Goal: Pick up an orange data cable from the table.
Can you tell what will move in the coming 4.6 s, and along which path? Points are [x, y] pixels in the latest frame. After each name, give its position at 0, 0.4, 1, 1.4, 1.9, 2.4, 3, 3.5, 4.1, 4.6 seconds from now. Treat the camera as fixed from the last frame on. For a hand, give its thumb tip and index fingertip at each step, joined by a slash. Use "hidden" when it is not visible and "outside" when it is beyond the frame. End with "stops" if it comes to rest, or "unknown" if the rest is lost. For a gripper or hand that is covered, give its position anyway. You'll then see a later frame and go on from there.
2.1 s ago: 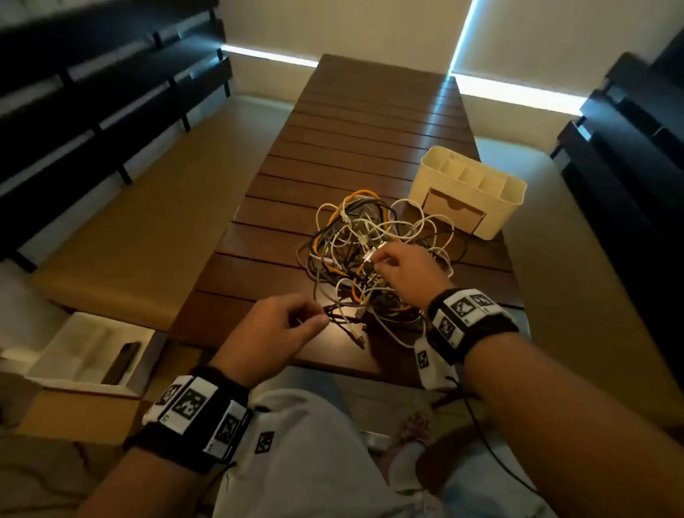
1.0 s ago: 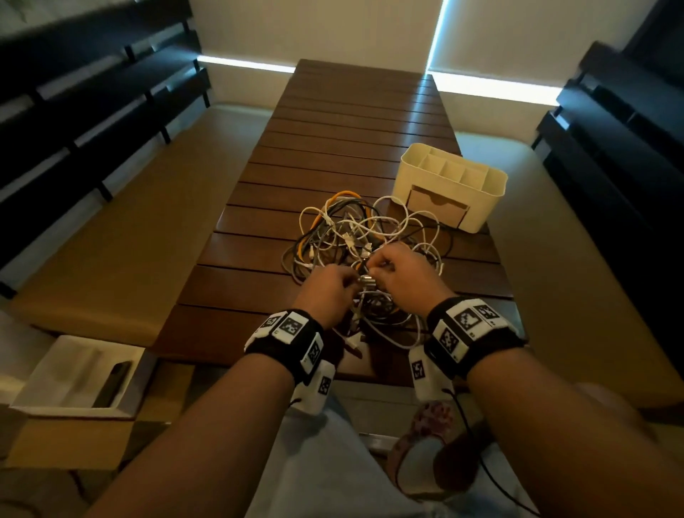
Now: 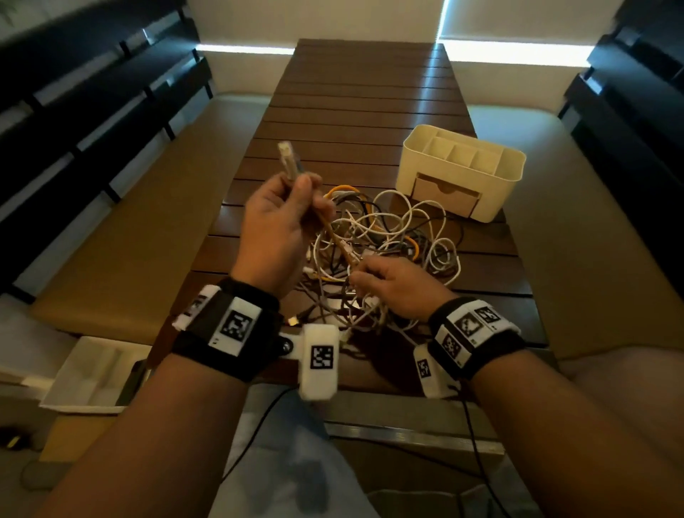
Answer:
orange data cable: [326, 226] [353, 207] [376, 223] [356, 225] [342, 200] [361, 219] [352, 243] [352, 240] [352, 231] [341, 217]
left hand: [305, 185]/[321, 186] [349, 213]/[356, 229] [360, 234]/[365, 244] [359, 217]/[361, 234] [323, 215]/[333, 220] [356, 208]/[360, 227] [328, 215]/[337, 198] [334, 208]/[346, 219] [349, 236]/[362, 232] [317, 211]/[331, 226]
right hand: [352, 270]/[351, 283] [366, 203]/[363, 203] [397, 222]/[389, 233] [367, 222]/[364, 230] [377, 203]/[367, 206] [385, 220]/[378, 228] [378, 251]/[376, 253] [374, 244]/[371, 255] [362, 235]/[359, 239] [376, 222]/[367, 231]

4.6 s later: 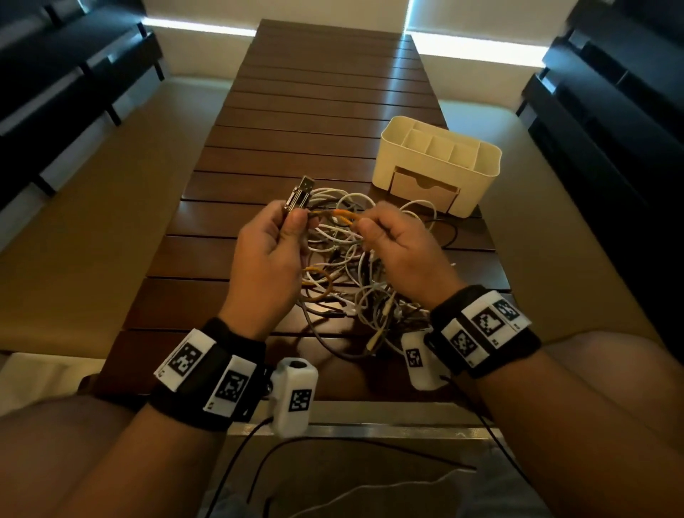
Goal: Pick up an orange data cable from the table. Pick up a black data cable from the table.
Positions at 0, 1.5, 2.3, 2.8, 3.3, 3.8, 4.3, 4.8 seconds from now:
orange data cable: [326, 215] [331, 212] [242, 213] [250, 222] [284, 243] [247, 229] [240, 231] [276, 264]
black data cable: hidden [341, 262] [394, 202] hidden hidden hidden hidden hidden
left hand: [300, 209]/[316, 226] [316, 194]/[319, 212] [247, 179]/[238, 224] [238, 161]/[244, 206] [313, 209]/[308, 231] [235, 155]/[251, 192] [208, 137]/[235, 176] [291, 166]/[309, 179]
right hand: [363, 220]/[353, 229] [328, 203]/[317, 208] [406, 196]/[394, 187] [326, 233]/[313, 244] [318, 207]/[312, 213] [345, 216]/[335, 216] [323, 223]/[314, 233] [322, 152]/[309, 154]

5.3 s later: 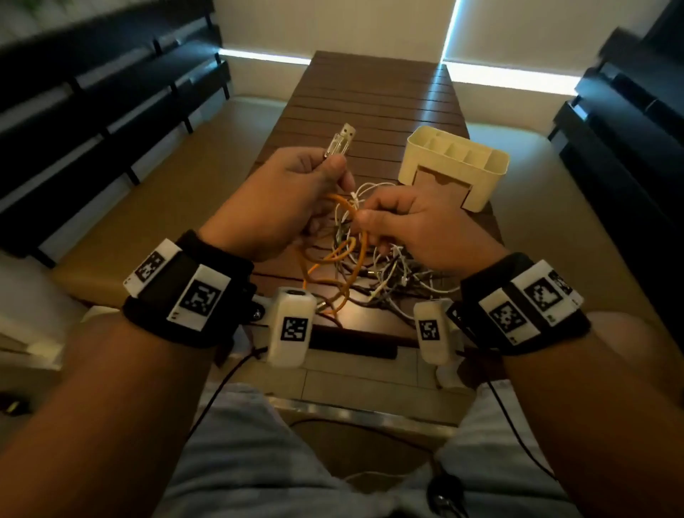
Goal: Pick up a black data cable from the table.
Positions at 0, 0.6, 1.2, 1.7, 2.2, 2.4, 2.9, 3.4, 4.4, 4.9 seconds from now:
orange data cable: [340, 251] [315, 293] [331, 281] [328, 288] [331, 293] [331, 291] [330, 289] [342, 250] [342, 279] [326, 262]
black data cable: hidden hidden [378, 239] [380, 246] [403, 242] [404, 241] [408, 248] [381, 196] [349, 223] [338, 227]
left hand: [344, 155]/[352, 189] [346, 199]/[358, 227] [332, 227]/[346, 240] [327, 227]/[342, 241] [330, 228]/[345, 242] [331, 228]/[346, 241] [330, 229]/[345, 241] [355, 192]/[368, 191] [349, 218]/[358, 221] [323, 201]/[336, 205]
right hand: [359, 215]/[357, 230] [349, 288]/[344, 275] [383, 246]/[382, 253] [395, 237]/[390, 240] [410, 230]/[408, 231] [405, 246]/[407, 237] [409, 248]/[412, 248] [391, 210]/[392, 201] [369, 253]/[364, 247] [419, 230]/[415, 223]

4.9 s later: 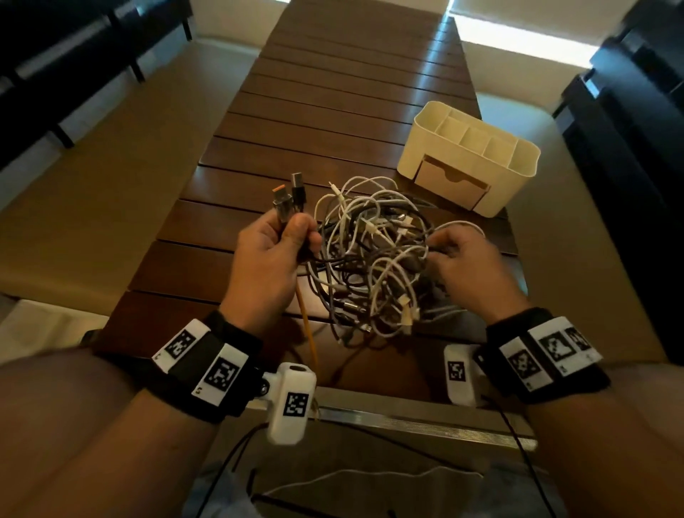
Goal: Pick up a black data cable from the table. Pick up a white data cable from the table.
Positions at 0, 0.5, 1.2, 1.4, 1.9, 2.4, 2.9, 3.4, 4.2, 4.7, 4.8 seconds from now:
orange data cable: [302, 308] [318, 313] [326, 363] [329, 357] [323, 324] [310, 308] [297, 325] [284, 332] [259, 329] [273, 327] [282, 336]
black data cable: [321, 260] [330, 264] [363, 268] [367, 268] [326, 276] [343, 257] [348, 240] [346, 246] [311, 273] [331, 328] [340, 343]
left hand: [300, 218]/[318, 226] [326, 228]/[342, 233] [371, 261]/[390, 244] [369, 258]/[389, 252] [327, 227]/[339, 233] [304, 215]/[324, 221] [336, 229]/[333, 252] [327, 230]/[338, 227] [313, 237]/[315, 260] [286, 215]/[296, 238] [286, 217]/[310, 247]
right hand: [426, 252]/[422, 244] [344, 280]/[335, 273] [364, 243]/[359, 224] [366, 244]/[361, 228] [340, 292]/[334, 272] [376, 240]/[371, 243] [363, 252]/[358, 258] [373, 249]/[361, 241] [372, 240]/[362, 228] [356, 379]/[356, 380] [364, 374]/[366, 366]

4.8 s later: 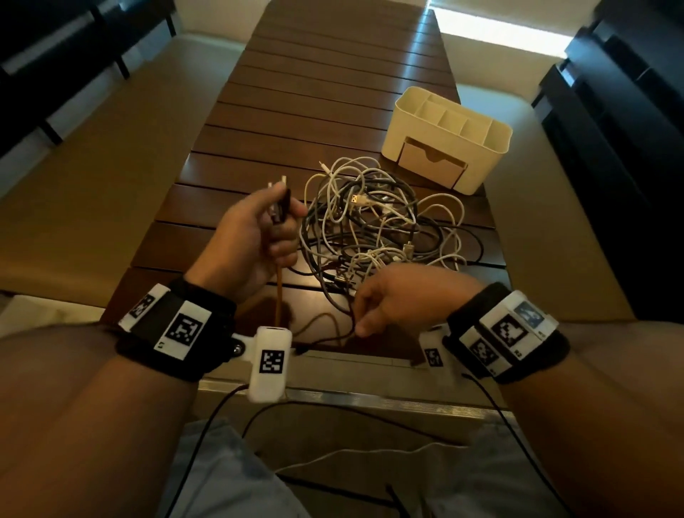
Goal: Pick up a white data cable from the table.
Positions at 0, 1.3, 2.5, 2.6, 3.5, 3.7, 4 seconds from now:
orange data cable: [279, 294] [305, 319] [304, 315] stops
black data cable: [331, 299] [343, 319] [340, 316] stops
black data cable: hidden [372, 268] [371, 228] [372, 231] [378, 207] stops
left hand: [278, 185]/[302, 212] [311, 226]/[328, 246] [309, 226]/[321, 247] [311, 226]/[323, 248] [311, 226]/[323, 247] [311, 226]/[321, 248] [307, 223]/[318, 243]
right hand: [354, 327]/[356, 323] [376, 272]/[364, 267] [368, 219]/[365, 222] [368, 225]/[366, 228] [376, 205]/[370, 208] [377, 200]/[372, 207] [376, 212]/[369, 216]

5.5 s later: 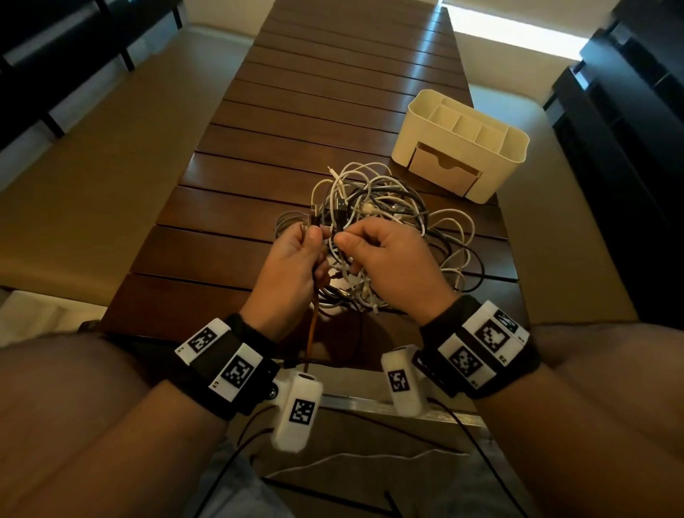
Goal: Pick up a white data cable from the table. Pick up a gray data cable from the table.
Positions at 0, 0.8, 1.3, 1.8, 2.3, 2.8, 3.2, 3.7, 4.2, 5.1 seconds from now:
orange data cable: [312, 329] [314, 307] [304, 313] [297, 334] [275, 319] [269, 319] [272, 332] [267, 312] [266, 328] [269, 323]
black data cable: [331, 320] [332, 334] [339, 334] [334, 344] [318, 331] [313, 322] [313, 334] [287, 307] [298, 315] [301, 313]
black data cable: [339, 230] [324, 247] [347, 239] [347, 243] [340, 213] [338, 265] [339, 244] [343, 232] [347, 245] [344, 263]
left hand: [316, 227]/[334, 237] [284, 198]/[306, 213] [283, 204]/[296, 223] [348, 257]/[342, 269] [309, 243]/[312, 251] [316, 232]/[312, 248] [337, 253]/[340, 258] [322, 274]/[308, 294] [337, 250]/[334, 268] [333, 263]/[346, 264]
right hand: [343, 234]/[341, 244] [344, 255]/[340, 250] [359, 226]/[361, 220] [353, 242]/[345, 235] [381, 219]/[368, 218] [355, 262]/[345, 261] [347, 238]/[332, 233] [378, 214]/[369, 215] [353, 240]/[345, 237] [353, 265]/[346, 268]

